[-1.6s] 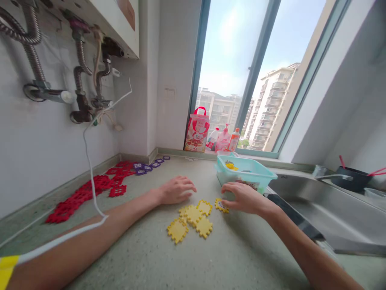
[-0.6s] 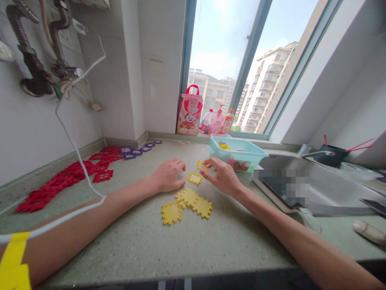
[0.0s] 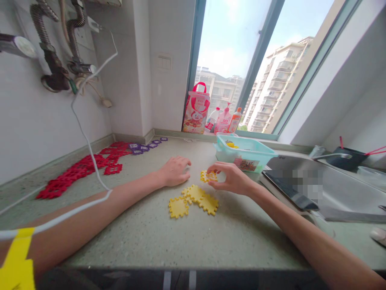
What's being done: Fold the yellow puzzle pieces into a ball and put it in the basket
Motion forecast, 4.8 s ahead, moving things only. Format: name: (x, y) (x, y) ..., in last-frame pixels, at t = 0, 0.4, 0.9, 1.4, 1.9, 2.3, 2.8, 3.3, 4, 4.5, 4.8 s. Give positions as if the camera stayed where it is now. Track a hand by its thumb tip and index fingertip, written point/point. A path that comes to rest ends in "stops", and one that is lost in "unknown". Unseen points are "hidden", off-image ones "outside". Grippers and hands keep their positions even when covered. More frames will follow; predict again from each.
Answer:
yellow puzzle pieces: (209, 176) (211, 200) (215, 188) (219, 181) (207, 180) (203, 185) (203, 185) (203, 185) (203, 185) (205, 181) (206, 178)
yellow square puzzle piece: (179, 208) (179, 208) (179, 208) (179, 208) (179, 208) (179, 208) (179, 208) (179, 208) (211, 173) hidden hidden
pale yellow puzzle piece: (194, 193) (194, 193) (194, 193) (194, 193) (194, 193) (192, 199) (209, 171) hidden hidden hidden hidden
left hand: (188, 174)/(190, 168) (188, 173)/(190, 169) (197, 183)/(198, 177) (194, 177)/(197, 172) (192, 168)/(192, 168) (192, 169)/(192, 169) (191, 168)/(192, 169) (191, 168)/(192, 170) (188, 165)/(191, 164) stops
right hand: (208, 182)/(207, 176) (212, 211)/(208, 202) (216, 197)/(211, 188) (220, 188)/(217, 181) (203, 186)/(204, 178) (197, 205)/(192, 193) (207, 175)/(207, 168) (196, 196)/(188, 183) (208, 177)/(207, 169) (204, 191)/(204, 177) (201, 187)/(201, 175)

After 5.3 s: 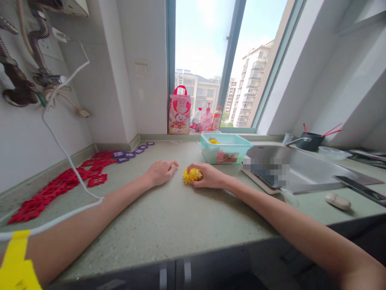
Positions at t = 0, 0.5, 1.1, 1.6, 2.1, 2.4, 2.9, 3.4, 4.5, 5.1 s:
yellow puzzle pieces: (192, 175) (193, 176) (205, 112) (228, 107) (219, 142) stops
purple puzzle pieces: (130, 153) (130, 153) (130, 153) (130, 153) (130, 153) (130, 153) (132, 152) (155, 161) (167, 161) (165, 175)
left hand: (177, 166)/(178, 167) (176, 168)/(179, 169) (165, 165)/(167, 163) (165, 164)/(167, 163) (166, 165)/(168, 164) (166, 165)/(168, 163) (147, 158)/(133, 152) (165, 165)/(161, 158) (168, 158)/(168, 153) (170, 176)/(173, 166)
right hand: (193, 184)/(188, 174) (194, 183)/(188, 175) (204, 119)/(199, 109) (223, 114)/(223, 109) (218, 119)/(225, 116) (201, 118)/(204, 111) (181, 172)/(174, 165) (181, 171)/(174, 169) (175, 174)/(172, 159) (172, 183)/(167, 163)

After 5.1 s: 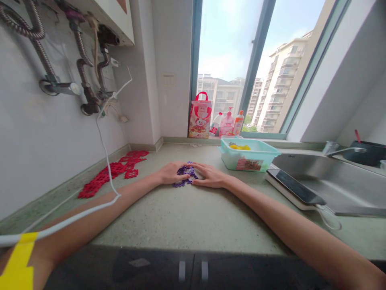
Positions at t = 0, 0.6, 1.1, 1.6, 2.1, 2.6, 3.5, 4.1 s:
left hand: (190, 177)/(192, 167) (187, 184)/(189, 175) (180, 168)/(178, 163) (182, 171)/(184, 169) (181, 170)/(186, 168) (180, 173)/(175, 168) (185, 168)/(185, 166) (184, 173)/(184, 167)
right hand: (192, 184)/(187, 165) (197, 172)/(189, 165) (201, 175)/(192, 169) (200, 174)/(199, 172) (192, 172)/(189, 167) (193, 178)/(194, 175) (198, 178)/(195, 175) (200, 177)/(198, 173)

